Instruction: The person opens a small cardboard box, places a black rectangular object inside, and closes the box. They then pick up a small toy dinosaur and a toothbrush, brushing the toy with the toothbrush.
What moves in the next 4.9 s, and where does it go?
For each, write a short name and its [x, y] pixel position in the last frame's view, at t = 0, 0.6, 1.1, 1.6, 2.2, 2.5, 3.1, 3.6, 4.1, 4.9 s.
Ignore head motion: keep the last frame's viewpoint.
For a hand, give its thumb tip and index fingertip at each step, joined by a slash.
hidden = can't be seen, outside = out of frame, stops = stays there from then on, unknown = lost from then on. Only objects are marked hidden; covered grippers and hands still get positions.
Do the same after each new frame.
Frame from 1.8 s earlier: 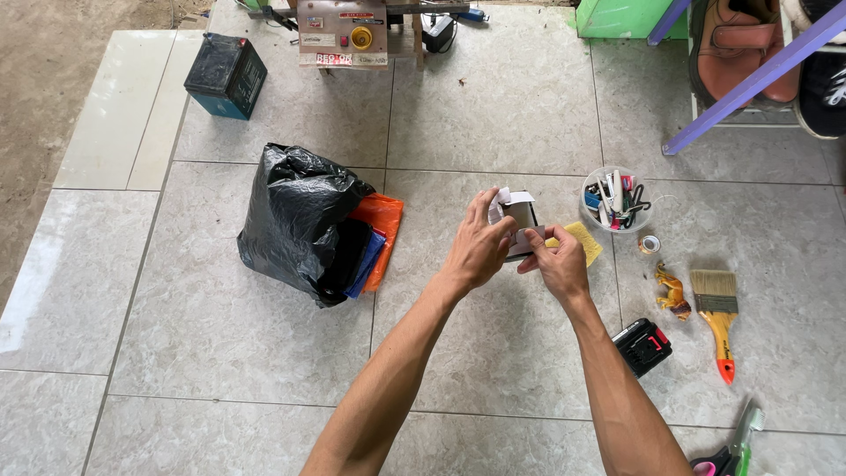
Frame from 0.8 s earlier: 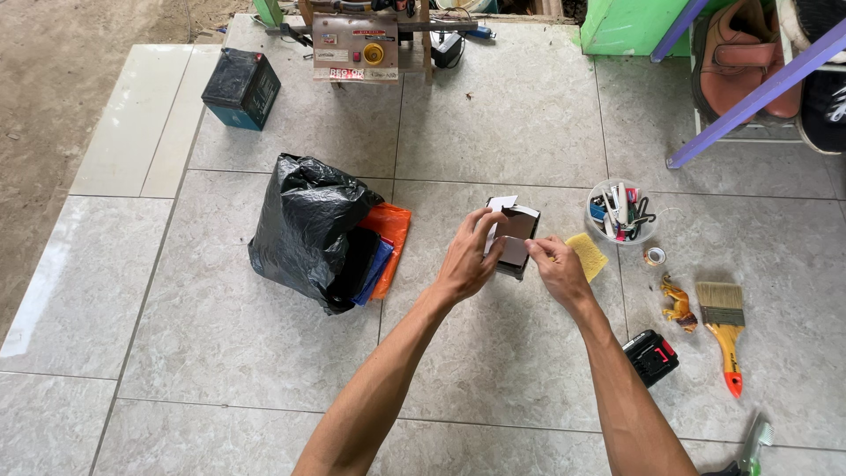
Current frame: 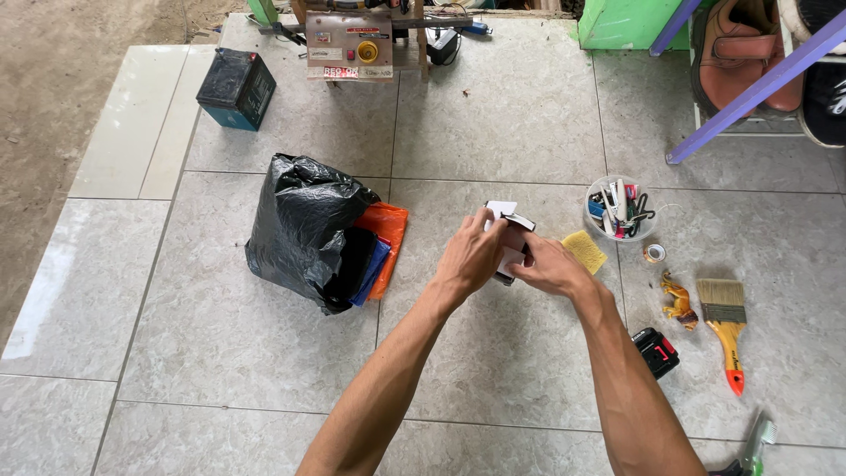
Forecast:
small black and white cardboard box: [510, 242] [508, 244] [506, 243] [505, 235] [503, 240] [505, 238] [509, 238] [505, 238] [480, 230] [414, 225]
left hand: [497, 243]/[501, 222] [502, 244]/[511, 216] [498, 233]/[500, 225] [502, 237]/[492, 234] [496, 239]/[491, 237] [496, 238]/[491, 235] [497, 240]/[491, 237] [494, 239]/[488, 237] [464, 236]/[459, 231] [402, 241]/[398, 234]
right hand: [511, 269]/[518, 240] [509, 274]/[523, 225] [505, 272]/[520, 227] [505, 262]/[523, 224] [538, 225]/[533, 223] [534, 223]/[537, 220] [542, 228]/[550, 222] [539, 233]/[544, 221] [499, 220]/[499, 207] [445, 218]/[443, 205]

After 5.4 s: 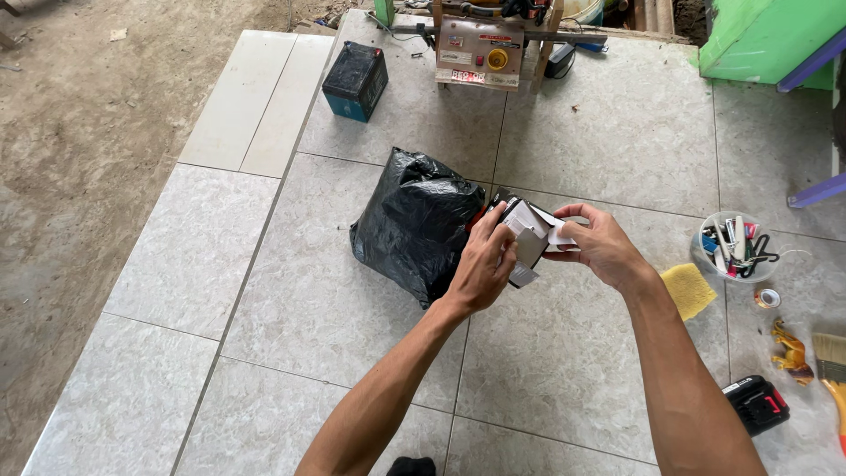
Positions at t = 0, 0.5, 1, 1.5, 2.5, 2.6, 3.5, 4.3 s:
small black and white cardboard box: [526, 235] [528, 233] [529, 230] [537, 229] [543, 235] [542, 236] [569, 241] [599, 241]
left hand: [514, 245]/[508, 242] [517, 243]/[511, 240] [510, 238]/[507, 235] [522, 246]/[521, 233] [526, 244]/[524, 232] [526, 245]/[522, 235] [564, 243]/[558, 203] [586, 238]/[591, 208]
right hand: [557, 231]/[553, 219] [560, 229]/[554, 218] [557, 220]/[555, 204] [563, 223]/[570, 203] [572, 225]/[567, 209] [566, 232]/[557, 218] [580, 245]/[589, 212] [629, 225]/[628, 232]

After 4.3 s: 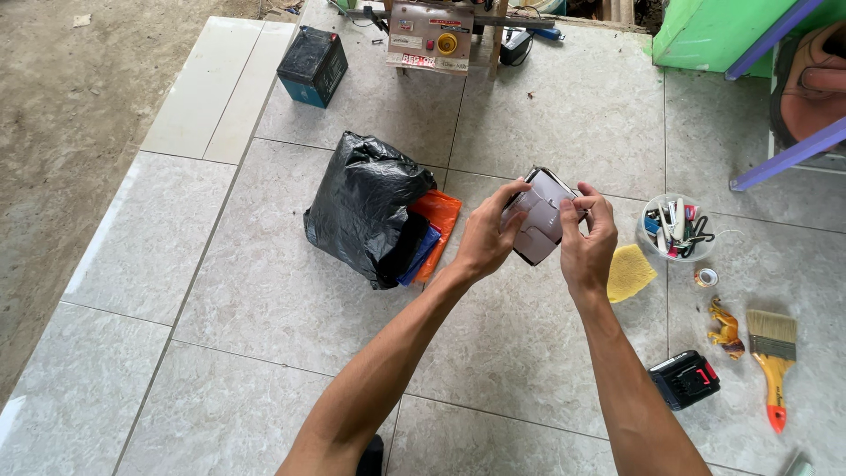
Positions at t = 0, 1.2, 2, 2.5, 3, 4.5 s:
small black and white cardboard box: [538, 217] [535, 230] [539, 246] [545, 245] [531, 224] [530, 221]
left hand: [526, 214]/[529, 184] [520, 271]/[546, 206] [520, 284]/[550, 223] [525, 284]/[552, 220] [521, 262]/[527, 193] [522, 264]/[516, 189]
right hand: [565, 200]/[566, 208] [555, 241]/[556, 201] [565, 245]/[565, 237] [588, 241]/[578, 238] [547, 236]/[553, 209] [531, 248]/[545, 235]

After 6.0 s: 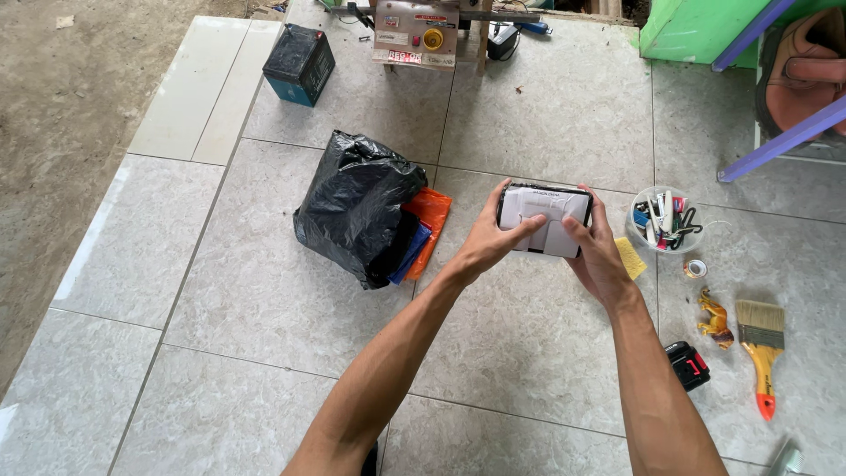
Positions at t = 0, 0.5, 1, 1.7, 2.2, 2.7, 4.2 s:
small black and white cardboard box: [545, 218] [537, 218] [545, 224] [554, 225] [581, 256] [630, 306] [625, 338]
left hand: [540, 224]/[506, 183] [524, 216]/[495, 178] [534, 235]/[508, 183] [520, 223]/[516, 184] [543, 244]/[540, 203] [596, 293]/[600, 255] [595, 323]/[590, 298]
right hand: [569, 220]/[580, 186] [550, 225]/[573, 188] [568, 236]/[572, 204] [603, 234]/[599, 205] [624, 277]/[630, 245] [650, 325]/[717, 299] [608, 365]/[633, 343]

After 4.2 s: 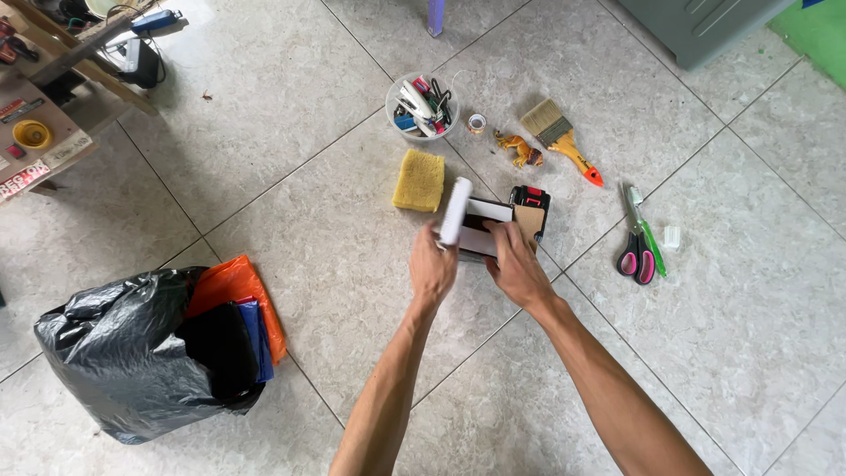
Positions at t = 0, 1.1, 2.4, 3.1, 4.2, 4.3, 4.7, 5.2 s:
small black and white cardboard box: [481, 226] [481, 247] [479, 253] [502, 260] [492, 250] [491, 251] [483, 265] [465, 264]
black battery pack with red latch: [530, 209] [530, 209] [530, 209] [533, 207] [562, 200] [549, 189] [503, 217] [472, 245]
left hand: [453, 235]/[433, 217] [459, 269]/[463, 226] [458, 229]/[452, 226] [515, 239]/[510, 202] [496, 260]/[488, 197] [491, 261]/[485, 198] [465, 245]/[454, 194] [440, 227]/[437, 235]
right hand: [488, 260]/[488, 227] [514, 257]/[521, 261] [497, 248]/[515, 238] [528, 229]/[548, 201] [567, 208]/[550, 207] [552, 197]/[538, 196] [506, 225]/[498, 214] [482, 272]/[486, 225]

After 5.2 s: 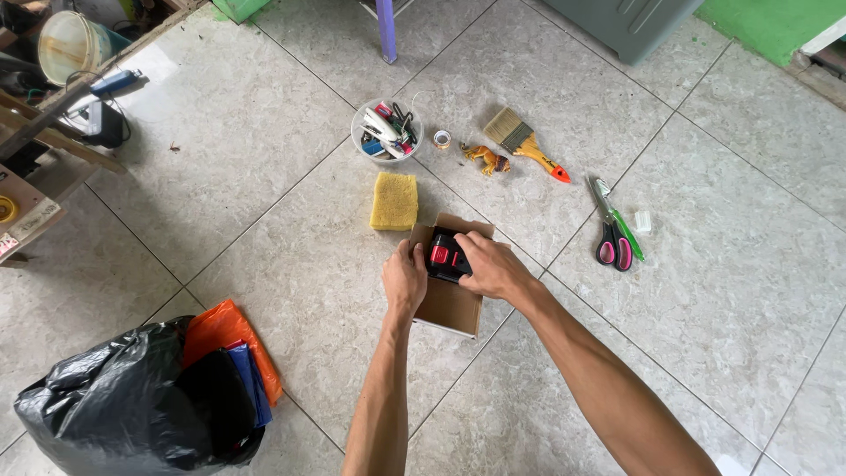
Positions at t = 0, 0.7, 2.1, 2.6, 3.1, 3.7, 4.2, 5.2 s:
small black and white cardboard box: [447, 275] [456, 275] [463, 263] [476, 253] [529, 241] [570, 239] [597, 248] [582, 237]
left hand: [418, 242]/[416, 250] [434, 247]/[427, 246] [439, 248]/[431, 236] [443, 240]/[450, 250] [478, 231]/[496, 240] [507, 216]/[539, 244] [593, 287]/[551, 235] [571, 280]/[534, 228]
right hand: [464, 280]/[461, 233] [470, 280]/[461, 246] [506, 253]/[485, 254] [535, 257]/[517, 239] [573, 274]/[584, 229] [608, 275]/[629, 216] [643, 262]/[640, 226] [622, 264]/[629, 218]

